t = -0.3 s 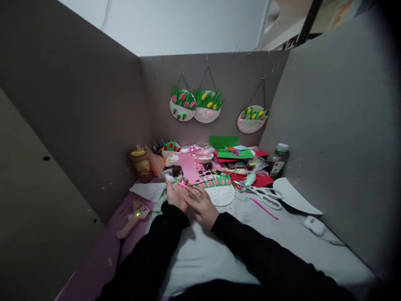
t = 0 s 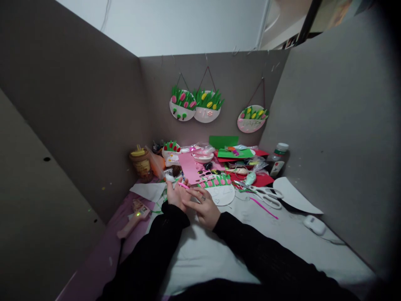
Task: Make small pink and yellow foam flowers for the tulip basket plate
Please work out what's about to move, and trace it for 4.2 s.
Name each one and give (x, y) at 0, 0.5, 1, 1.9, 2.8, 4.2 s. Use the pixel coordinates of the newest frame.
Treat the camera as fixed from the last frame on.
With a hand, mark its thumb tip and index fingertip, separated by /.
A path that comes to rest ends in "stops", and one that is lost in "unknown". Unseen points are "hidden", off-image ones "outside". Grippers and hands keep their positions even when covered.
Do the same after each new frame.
small pink foam clay petal: hidden (186, 201) hidden hidden (188, 201) (195, 217)
left hand: (167, 181)/(181, 179) (167, 181)/(181, 179) (168, 182)/(181, 179) (166, 183)/(180, 179) (173, 181)/(186, 180) (177, 179)/(178, 178)
right hand: (198, 211)/(183, 203) (199, 209)/(185, 200) (197, 212)/(183, 203) (196, 214)/(181, 203) (190, 203)/(186, 201) (199, 204)/(195, 205)

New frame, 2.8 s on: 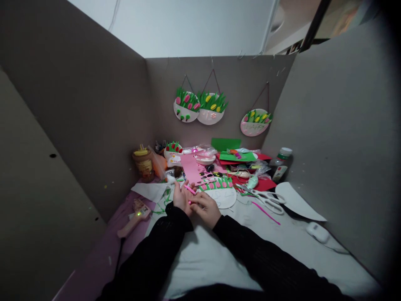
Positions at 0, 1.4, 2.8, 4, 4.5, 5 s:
pink foam clay strip: (190, 190) (182, 188) (203, 195) (203, 195) (201, 195) (197, 195)
small pink foam clay petal: (190, 202) (196, 220) (196, 220) (196, 220) hidden hidden
left hand: (175, 182)/(188, 181) (179, 179)/(180, 179) (206, 197)/(205, 187) (205, 194)/(204, 198) stops
right hand: (192, 205)/(188, 202) (200, 206)/(197, 207) (207, 193)/(205, 192) stops

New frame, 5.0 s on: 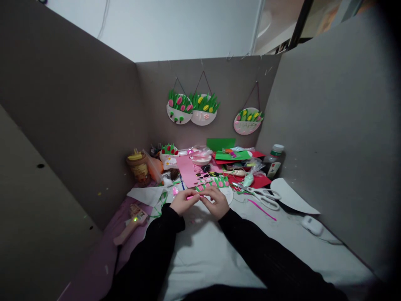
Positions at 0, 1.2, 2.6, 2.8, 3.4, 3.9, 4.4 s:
pink foam clay strip: (193, 196) (196, 195) (197, 192) (197, 194) (191, 193) (185, 188) (184, 188)
left hand: (201, 195)/(200, 199) (197, 189)/(195, 197) (200, 193)/(194, 200) (198, 191)/(195, 197) (175, 181)/(192, 183) (167, 183)/(183, 183) (165, 183)/(181, 182)
right hand: (202, 196)/(199, 195) (203, 194)/(200, 191) (201, 196)/(197, 189) (201, 196)/(198, 189) (196, 200)/(192, 200) (187, 213)/(184, 196) (195, 219)/(182, 202)

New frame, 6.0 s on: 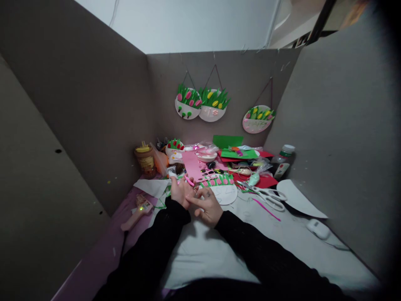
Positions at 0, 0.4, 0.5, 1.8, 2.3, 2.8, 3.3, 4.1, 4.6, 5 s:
right hand: (197, 215)/(187, 197) (194, 213)/(188, 190) (194, 213)/(188, 190) (196, 210)/(188, 196) (194, 205)/(190, 188) (189, 211)/(186, 194) (192, 208)/(188, 190) (188, 215)/(186, 195) (189, 214)/(186, 195) (190, 208)/(190, 189)

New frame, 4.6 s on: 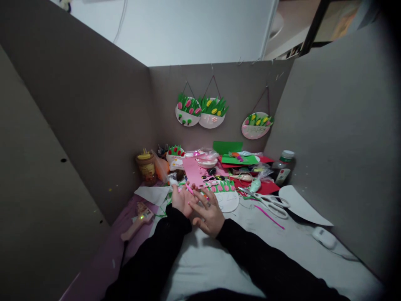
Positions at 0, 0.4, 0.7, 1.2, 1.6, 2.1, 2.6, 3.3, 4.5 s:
pink foam clay strip: (190, 190) (189, 190) (190, 190) (188, 189) (191, 191) (189, 190) (190, 190) (194, 194) (193, 219)
small pink foam clay petal: hidden hidden hidden hidden hidden hidden (190, 200) (195, 205) (199, 223)
left hand: (174, 183)/(189, 182) (175, 184)/(187, 183) (174, 184)/(187, 183) (175, 184)/(187, 183) (174, 184)/(187, 183) (172, 184)/(187, 183) (175, 184)/(188, 182) (186, 183)/(196, 185) (200, 225)/(197, 221)
right hand: (190, 221)/(187, 202) (192, 215)/(191, 196) (192, 218)/(190, 195) (189, 223)/(187, 199) (192, 217)/(189, 197) (191, 218)/(187, 202) (200, 202)/(195, 198) (197, 205)/(193, 203) (199, 222)/(198, 222)

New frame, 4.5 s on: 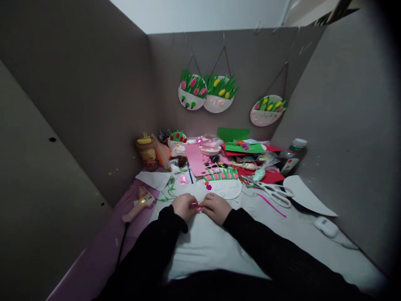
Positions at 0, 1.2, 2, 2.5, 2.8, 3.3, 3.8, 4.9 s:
pink foam clay strip: (194, 205) (208, 181) (208, 182) (201, 175) (207, 179) (208, 180) (207, 181) (195, 181)
left hand: (201, 211)/(198, 207) (210, 182)/(207, 181) (210, 184)/(204, 180) (204, 177)/(200, 176) (206, 177)/(208, 183) (209, 180)/(206, 185) (209, 180)/(203, 187) (193, 168)/(201, 175)
right hand: (200, 207)/(198, 208) (213, 181)/(210, 176) (210, 184)/(207, 182) unknown

